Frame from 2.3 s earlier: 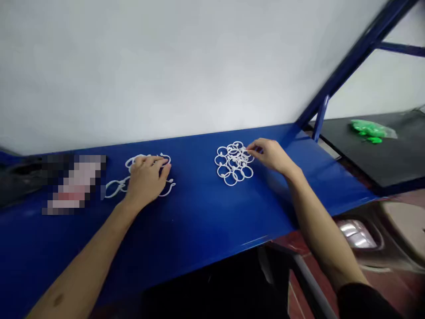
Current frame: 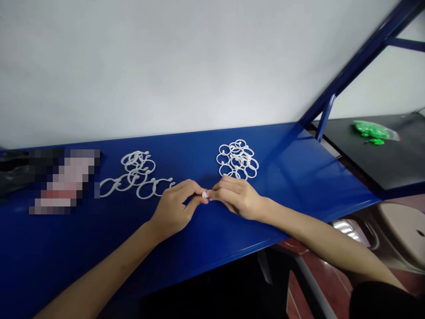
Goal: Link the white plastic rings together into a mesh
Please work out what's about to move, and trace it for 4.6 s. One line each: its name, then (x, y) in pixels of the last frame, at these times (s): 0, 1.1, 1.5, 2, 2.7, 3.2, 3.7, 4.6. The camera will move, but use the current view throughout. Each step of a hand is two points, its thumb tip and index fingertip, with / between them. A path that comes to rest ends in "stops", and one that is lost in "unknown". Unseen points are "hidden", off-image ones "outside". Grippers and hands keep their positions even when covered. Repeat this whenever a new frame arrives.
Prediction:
white plastic ring: (205, 195) (257, 159) stops
white plastic ring: (163, 187) (167, 189) (178, 181) (187, 179) (207, 185) (214, 171) (207, 178) (218, 178)
white plastic ring: (145, 191) (162, 190) (167, 190) (178, 187) (199, 193) (199, 192) (184, 173) (184, 173)
left hand: (203, 191)/(204, 201) (172, 179)/(174, 181) (177, 172)/(176, 171) (186, 174)/(180, 169) (206, 197)/(203, 178) (204, 199)/(205, 166) (200, 182)/(201, 174) (202, 185)/(202, 179)
right hand: (216, 197)/(212, 202) (254, 154)/(253, 154) (258, 149)/(254, 149) (239, 150)/(234, 147) (214, 186)/(209, 179) (217, 180)/(214, 171) (216, 182)/(213, 175) (222, 172)/(217, 172)

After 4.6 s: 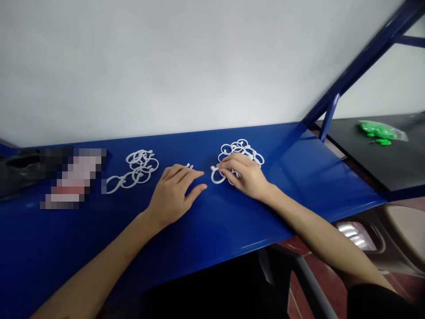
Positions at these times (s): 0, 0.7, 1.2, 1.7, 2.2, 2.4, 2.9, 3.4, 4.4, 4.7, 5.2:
white plastic ring: (218, 175) (258, 151) (256, 150) (256, 150) (256, 150) (256, 150) hidden hidden hidden hidden hidden
white plastic ring: (186, 169) (184, 178) (187, 178) (204, 185) (206, 188) (206, 190) (249, 140) (250, 146) (250, 145) (250, 145) hidden
white plastic ring: (128, 180) (128, 180) (128, 180) (128, 180) (128, 180) (128, 180) hidden hidden hidden (188, 176) (205, 186)
white plastic ring: (112, 184) (112, 184) (112, 184) (112, 184) (112, 184) (112, 184) (112, 184) hidden hidden (181, 182) (202, 195)
left hand: (203, 183)/(203, 177) (184, 173)/(183, 172) (183, 172)/(182, 174) (197, 179)/(195, 183) (205, 185)/(205, 194) (204, 188)/(203, 197) (172, 160)/(171, 153) (145, 149)/(142, 150) (148, 162)/(147, 162) (183, 168)/(179, 164) (203, 181)/(200, 185)
right hand: (223, 170)/(218, 171) (258, 146)/(256, 145) (262, 140)/(261, 137) (209, 185)/(207, 181) (213, 190)/(209, 192) (214, 193)/(210, 194) (251, 137)/(248, 138) (254, 139)/(250, 140) (242, 144)/(239, 142) (212, 180)/(211, 167) (210, 187)/(205, 186)

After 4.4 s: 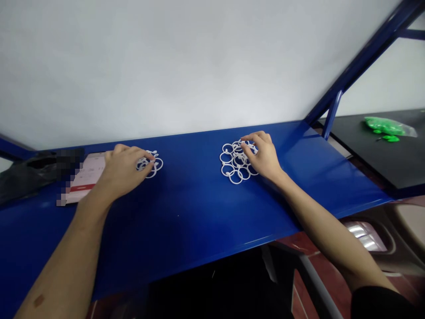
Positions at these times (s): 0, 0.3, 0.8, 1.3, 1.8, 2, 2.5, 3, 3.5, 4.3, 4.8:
white plastic ring: hidden (191, 174) (207, 184) (222, 169) (266, 155) (265, 154) (265, 154) (263, 155) (263, 155) hidden hidden
white plastic ring: hidden (185, 180) (205, 192) (206, 191) (203, 191) (203, 192) (202, 180) (208, 182) (213, 174) (271, 162) (269, 164)
white plastic ring: hidden hidden (156, 163) (156, 163) (156, 163) (156, 163) (156, 163) (156, 163) (156, 163) (166, 162) (189, 164)
left hand: (154, 162)/(153, 162) (186, 167)/(183, 163) (205, 180)/(203, 183) (207, 182)/(207, 176) (201, 183)/(201, 184) (203, 184)/(204, 181) (197, 174)/(193, 179) (205, 179)/(203, 188) (203, 179)/(203, 181) (172, 167)/(167, 169) (190, 173)/(189, 176)
right hand: (243, 144)/(241, 141) (214, 178)/(213, 166) (212, 185)/(207, 184) (227, 165)/(222, 164) (269, 151)/(267, 151) (268, 151)/(266, 151) (251, 142)/(249, 141) (214, 180)/(212, 180) (217, 177)/(214, 179) (268, 159)/(270, 156) (254, 142)/(255, 144)

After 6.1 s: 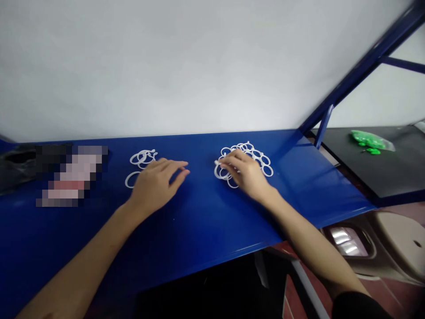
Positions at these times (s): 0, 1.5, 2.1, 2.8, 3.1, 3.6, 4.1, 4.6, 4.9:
white plastic ring: (222, 170) (257, 163) (267, 169) (269, 169) (269, 169) hidden hidden hidden hidden
white plastic ring: (134, 180) (193, 180) (195, 183) (211, 189) (209, 193) (257, 175) (257, 181) (255, 185) (255, 185)
white plastic ring: hidden hidden hidden (150, 157) (150, 157) (150, 159) (150, 160) (139, 156) (153, 167)
white plastic ring: hidden hidden hidden (152, 163) (152, 163) (152, 163) (152, 163) (146, 167) (155, 175)
white plastic ring: hidden hidden hidden (143, 158) (143, 158) hidden hidden hidden (149, 172)
left hand: (184, 169)/(186, 165) (189, 178)/(181, 176) (192, 181)/(186, 180) (207, 186)/(203, 180) (204, 188)/(206, 188) (154, 161)/(150, 153) (149, 162)/(146, 160) (144, 155)/(136, 151) (149, 159)/(150, 154)
right hand: (224, 165)/(219, 164) (258, 160)/(254, 161) (263, 173)/(260, 164) (212, 189)/(210, 186) (212, 196)/(209, 197) (256, 173)/(252, 171) (259, 177)/(257, 177) (257, 163)/(254, 165) (187, 178)/(185, 172)

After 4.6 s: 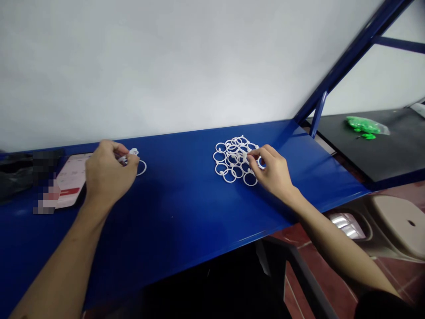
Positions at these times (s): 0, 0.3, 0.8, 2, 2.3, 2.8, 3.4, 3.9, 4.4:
white plastic ring: (130, 158) (145, 167) (162, 177) (174, 170) (177, 166) (173, 170) (178, 175) (176, 173) (201, 170)
white plastic ring: (138, 167) (148, 175) (156, 183) (172, 183) (173, 177) (170, 180) (163, 177) stops
white plastic ring: hidden (140, 173) (146, 190) (154, 174) (144, 172) stops
left hand: (135, 156)/(127, 152) (141, 160)/(142, 154) (164, 167)/(166, 166) (160, 160)/(158, 161) (179, 176)/(177, 171) (177, 173)/(179, 169) (159, 172)/(164, 168) (175, 162)/(178, 161) (166, 163)/(171, 152)
right hand: (250, 156)/(247, 159) (181, 176)/(178, 170) (170, 183)/(171, 178) (178, 170)/(174, 161) (182, 167)/(177, 160) (182, 168)/(176, 164) (181, 167)/(182, 167) (180, 169)/(179, 172) (204, 164)/(203, 166)

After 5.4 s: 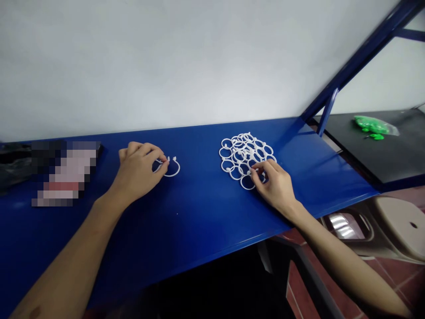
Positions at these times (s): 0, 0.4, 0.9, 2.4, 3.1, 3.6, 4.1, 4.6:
white plastic ring: (171, 167) (180, 169) (194, 177) hidden hidden hidden hidden hidden
white plastic ring: (153, 166) (153, 166) (153, 166) (198, 174) (250, 151) hidden hidden hidden
left hand: (168, 161)/(166, 165) (177, 164)/(173, 167) (188, 172)/(192, 177) (193, 169)/(191, 177) (171, 159)/(167, 152) stops
right hand: (255, 169)/(253, 170) (189, 173)/(189, 162) (199, 177)/(194, 181) (204, 176)/(201, 181) (251, 146)/(248, 148) (246, 137)/(246, 134) unknown

